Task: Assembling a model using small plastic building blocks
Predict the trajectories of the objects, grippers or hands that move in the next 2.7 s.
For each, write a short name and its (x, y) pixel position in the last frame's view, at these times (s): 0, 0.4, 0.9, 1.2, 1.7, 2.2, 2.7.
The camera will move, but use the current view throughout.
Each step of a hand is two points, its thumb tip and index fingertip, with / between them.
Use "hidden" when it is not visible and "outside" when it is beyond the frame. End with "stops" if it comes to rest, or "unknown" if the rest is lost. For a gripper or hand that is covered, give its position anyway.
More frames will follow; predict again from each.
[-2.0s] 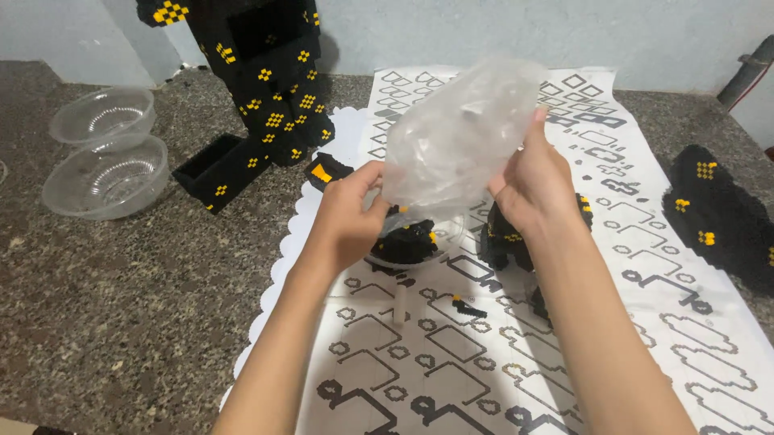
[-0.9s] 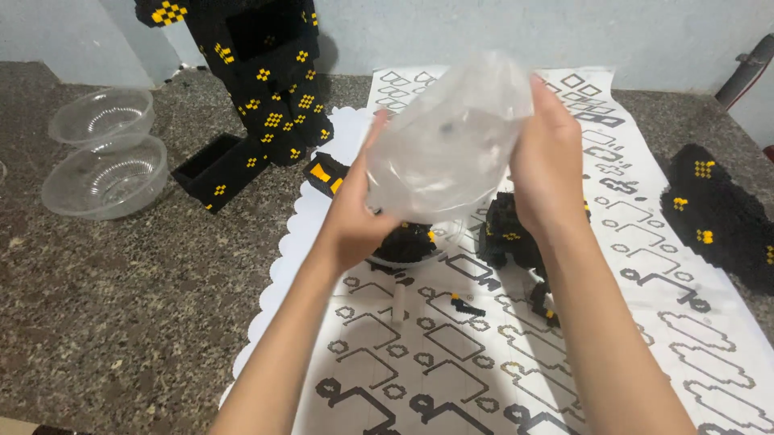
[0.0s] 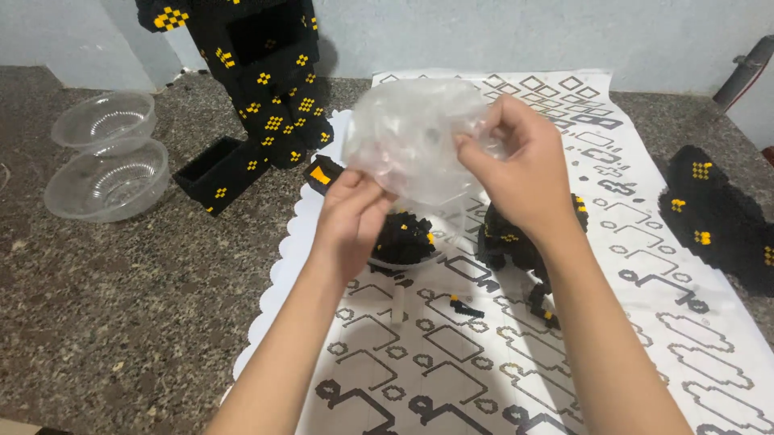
clear plastic bag: (418, 140) (399, 150) (393, 174) (406, 180) (394, 192) (398, 199) (405, 175)
left hand: (385, 183)/(384, 160) (340, 168)/(366, 138) (347, 179)/(360, 167) (345, 186)/(353, 178) (331, 233)/(333, 229) (331, 246)/(331, 247) (333, 254)/(334, 259)
right hand: (462, 142)/(484, 147) (453, 148)/(483, 154) (457, 159)/(468, 158) (461, 158)/(460, 153) (456, 190)/(433, 159) (457, 178)/(433, 151) (458, 141)/(439, 139)

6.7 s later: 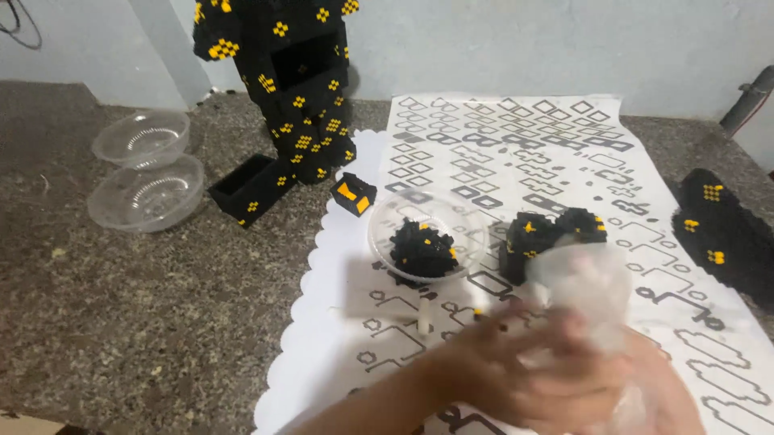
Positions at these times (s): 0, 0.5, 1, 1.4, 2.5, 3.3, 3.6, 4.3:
clear plastic bag: (583, 302) (545, 298) hidden hidden (276, 217) stops
clear bowl of black blocks: (426, 237) (426, 237) (426, 237) (426, 237) (428, 234) (434, 220) (434, 220) (431, 242)
small black and yellow block strip: (483, 315) (483, 315) (483, 315) (483, 315) (491, 304) (498, 296) (489, 291) (494, 296)
left hand: (593, 417)/(604, 385) (592, 369)/(613, 321) (580, 345)/(575, 317) (319, 148)/(319, 200) (389, 218)/(375, 208) (359, 255)/(362, 258) (394, 218)/(391, 210) (441, 250)/(428, 253)

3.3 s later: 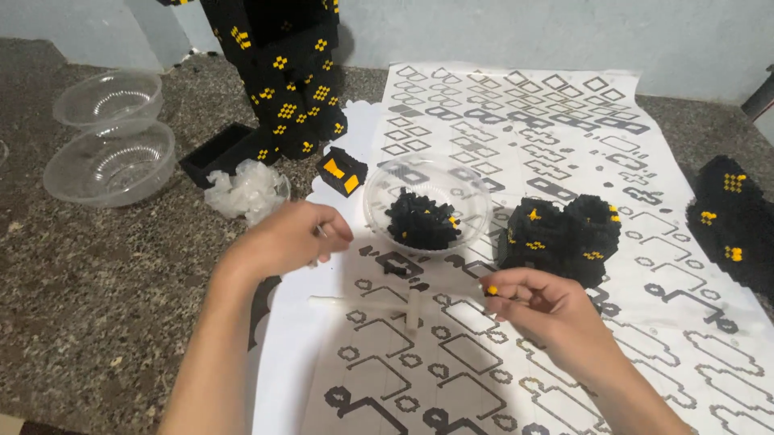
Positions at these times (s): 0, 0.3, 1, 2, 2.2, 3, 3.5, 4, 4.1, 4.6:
clear bowl of black blocks: (427, 205) (427, 205) (424, 228) (423, 184) stops
left hand: (343, 240)/(347, 244) (383, 201)/(380, 191) (434, 239)/(420, 242) (428, 265)/(425, 290) (432, 276)/(426, 293) (443, 256)/(452, 250) (449, 266)/(455, 269) (459, 276)/(463, 270) (460, 276)/(464, 270) (468, 282)/(473, 274)
right hand: (492, 305)/(483, 283) (492, 307)/(484, 274) (491, 303)/(477, 285) (478, 308)/(473, 293) (479, 302)/(473, 291) (481, 307)/(472, 286) (492, 285)/(485, 275) (484, 297)/(477, 281) stops

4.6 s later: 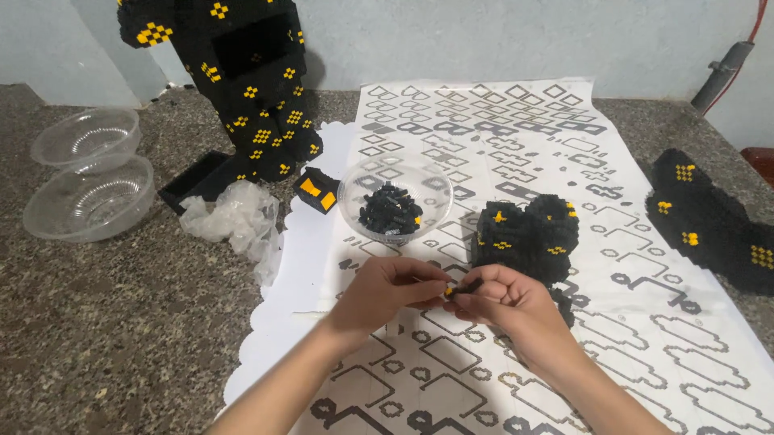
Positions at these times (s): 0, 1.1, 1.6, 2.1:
small black and yellow block strip: (461, 289) (447, 318) (451, 322) (445, 329)
small white stick tool: (393, 325) (393, 325) (424, 334) (388, 247)
left hand: (442, 287)/(447, 279) (403, 290)/(409, 281) (413, 347)/(388, 348) (383, 261)/(385, 262)
right hand: (460, 300)/(461, 288) (443, 331)/(445, 319) (451, 335)/(452, 325) (442, 340)/(435, 298)

